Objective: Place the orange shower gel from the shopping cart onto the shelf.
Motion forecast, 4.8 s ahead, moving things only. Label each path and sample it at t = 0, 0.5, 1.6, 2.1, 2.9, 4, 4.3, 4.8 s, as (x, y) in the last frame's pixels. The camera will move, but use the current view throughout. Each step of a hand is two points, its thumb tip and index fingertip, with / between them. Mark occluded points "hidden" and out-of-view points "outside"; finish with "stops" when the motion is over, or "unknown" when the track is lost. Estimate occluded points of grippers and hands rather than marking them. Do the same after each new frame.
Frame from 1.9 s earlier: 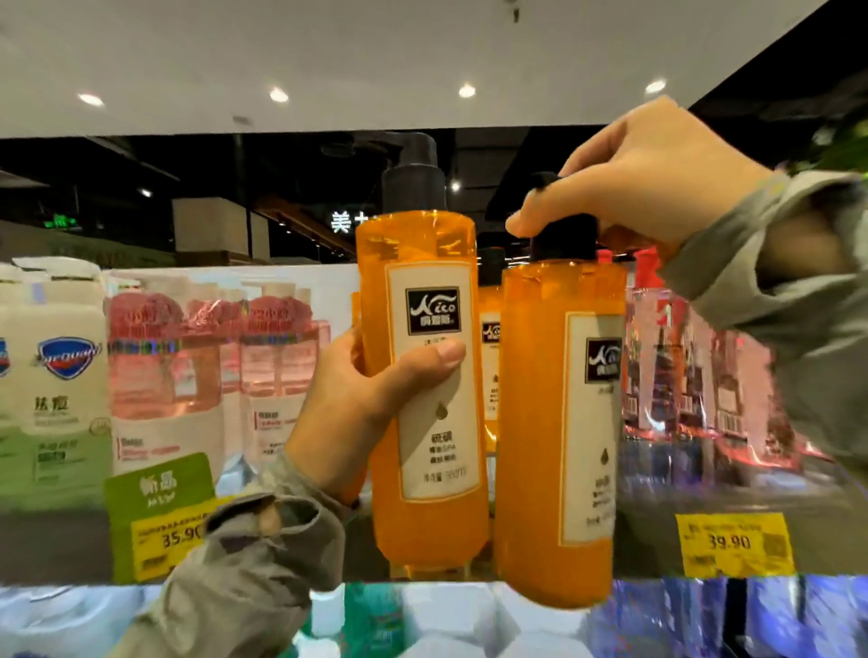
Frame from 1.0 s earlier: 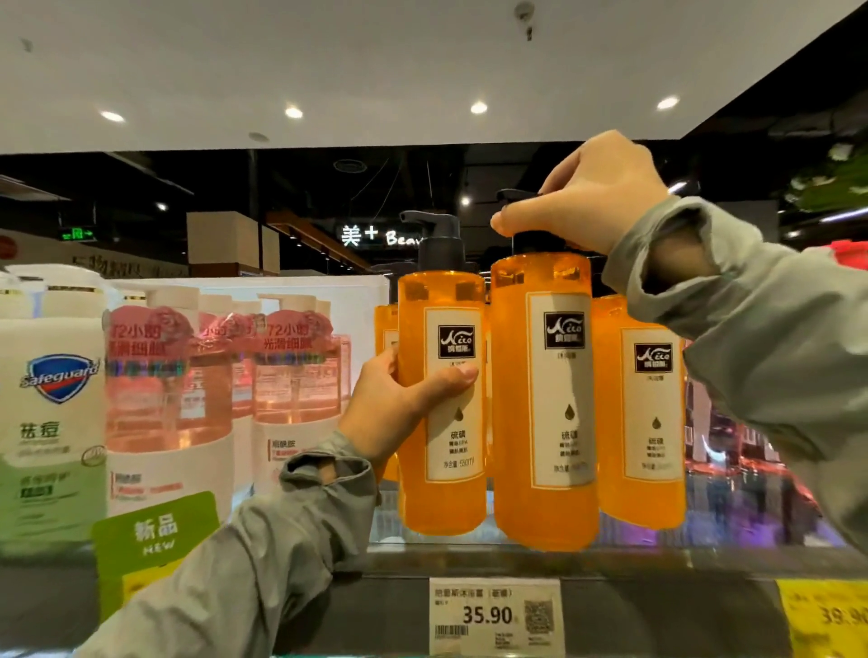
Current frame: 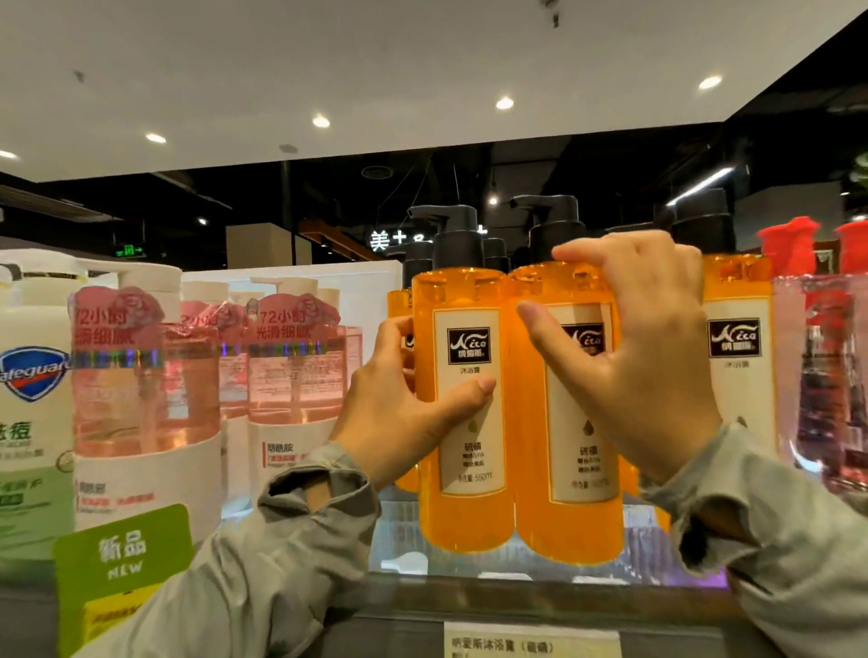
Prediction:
orange shower gel bottle with black pump: (464, 393) (460, 387) (476, 384) (487, 383) (488, 381) (472, 360) stops
orange shower gel bottle with black pump: (567, 396) (574, 391) (604, 391) (613, 387) (622, 382) stops
left hand: (508, 373)/(444, 318) (491, 387)/(448, 320) (528, 404)/(485, 330) (546, 404)/(494, 338) (550, 405)/(490, 335) (588, 499)/(523, 446) outside unknown
right hand: (527, 295)/(560, 247) (525, 306)/(564, 259) (556, 335)/(583, 269) (572, 327)/(586, 252) (695, 392)/(724, 385) (684, 509)/(686, 470) outside unknown

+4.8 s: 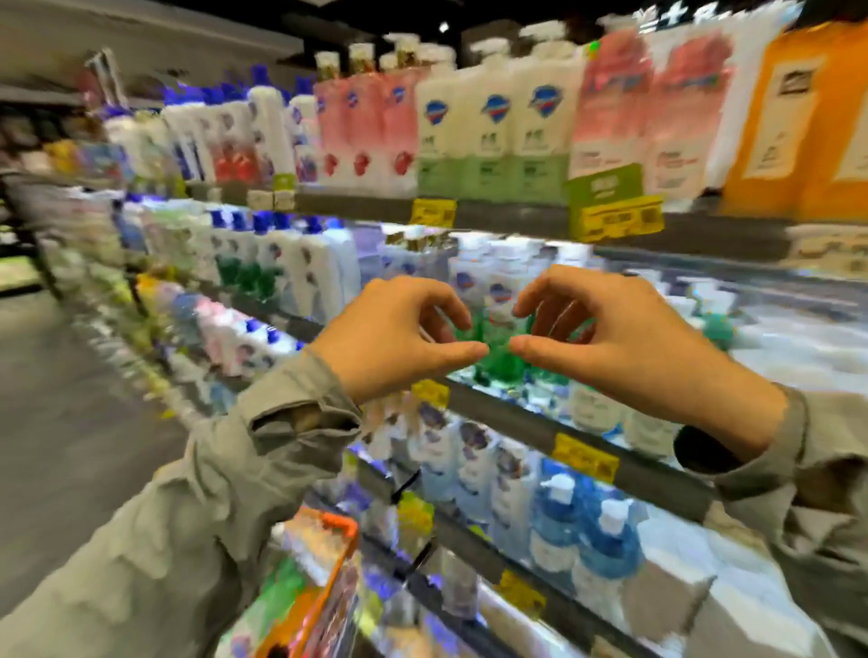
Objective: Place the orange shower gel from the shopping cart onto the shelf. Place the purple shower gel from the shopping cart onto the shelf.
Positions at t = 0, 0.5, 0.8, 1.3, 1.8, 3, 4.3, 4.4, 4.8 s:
clear pink shower gel bottle with red pump: hidden outside outside outside outside outside (209, 652) (200, 647) (171, 629)
left hand: (490, 349)/(469, 334) (122, 497)/(109, 484) (69, 591)/(54, 584) outside outside outside (158, 637)/(155, 630) (155, 631)/(154, 622) (90, 626)/(86, 613)
right hand: (508, 342)/(515, 320) (143, 510)/(156, 486) (101, 589)/(114, 567) outside outside outside (164, 625)/(176, 615) (156, 622)/(167, 609) (123, 606)/(133, 583)

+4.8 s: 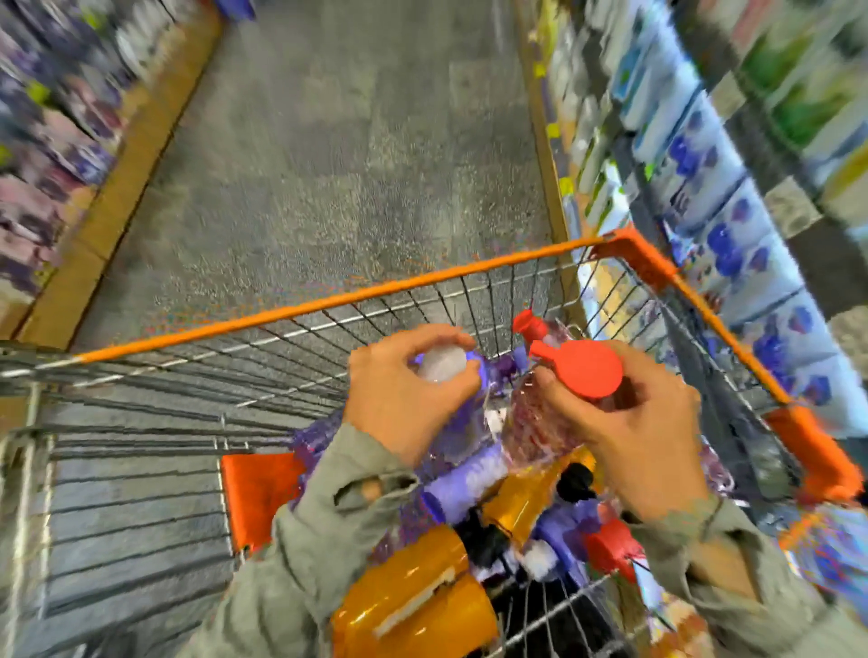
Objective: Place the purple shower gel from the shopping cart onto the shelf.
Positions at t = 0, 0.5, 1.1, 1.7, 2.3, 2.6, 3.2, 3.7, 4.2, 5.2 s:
purple floral shower gel bottle with white pump: (454, 414) (432, 577) hidden hidden hidden hidden hidden hidden hidden hidden
clear pink shower gel bottle with red pump: (547, 418) (673, 546) hidden hidden hidden hidden hidden hidden hidden hidden

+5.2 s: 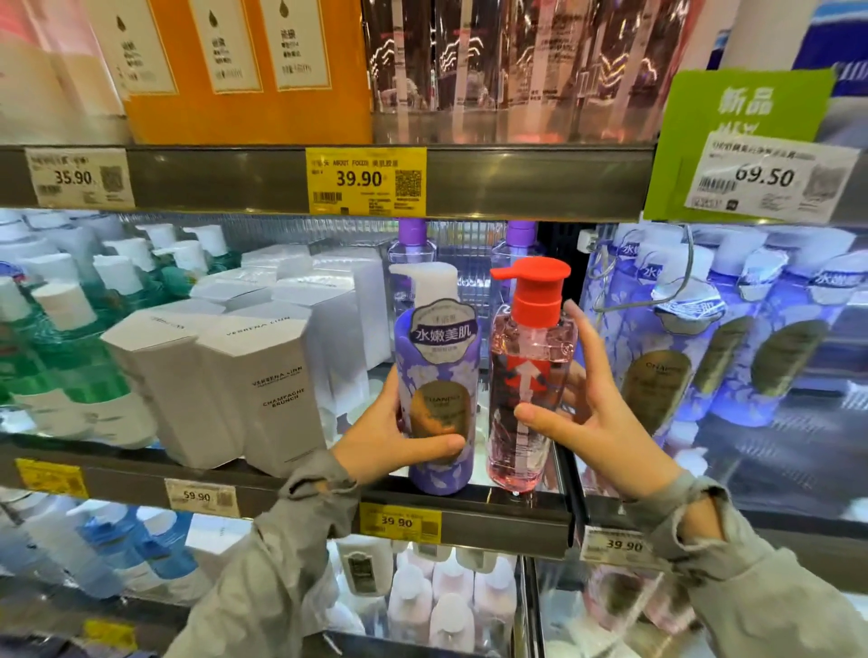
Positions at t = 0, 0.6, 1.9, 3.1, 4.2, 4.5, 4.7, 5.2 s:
purple floral shower gel bottle with white pump: (438, 391) (465, 397) (867, 420) (785, 378) (793, 369) (793, 369) (793, 369) hidden
clear pink shower gel bottle with red pump: (526, 391) (551, 405) outside outside outside outside outside (522, 472)
left hand: (462, 442)/(440, 367) (515, 426)/(456, 358) outside/(792, 371) (804, 435)/(715, 394) (751, 462)/(733, 440) (740, 474)/(734, 456) (698, 472)/(688, 460) (421, 529)/(409, 509)
right hand: (521, 413)/(555, 312) (541, 430)/(555, 367) outside outside outside outside outside/(831, 370) (551, 545)/(503, 417)

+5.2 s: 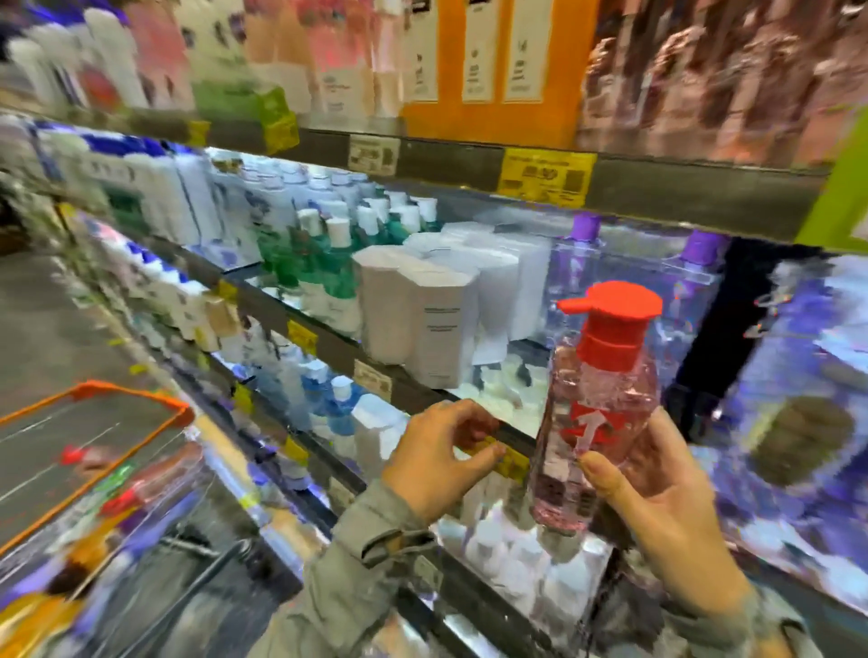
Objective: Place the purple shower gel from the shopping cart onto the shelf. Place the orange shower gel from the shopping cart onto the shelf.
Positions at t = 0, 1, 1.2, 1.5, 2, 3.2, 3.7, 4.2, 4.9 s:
clear pink shower gel bottle with red pump: (591, 423) (285, 321) (281, 304) (297, 291) (262, 271) (389, 209) outside outside outside
left hand: (502, 443)/(498, 426) (243, 360)/(240, 345) (247, 335)/(247, 321) (259, 308)/(259, 295) (280, 306)/(286, 291) (403, 267)/(414, 245) (508, 101)/(509, 81) (590, 85)/(579, 82) (585, 99)/(578, 99)
right hand: (585, 464)/(598, 388) (259, 337)/(315, 304) (253, 312)/(309, 292) (275, 295)/(317, 277) (229, 270)/(304, 255) (377, 195)/(418, 171) outside outside outside

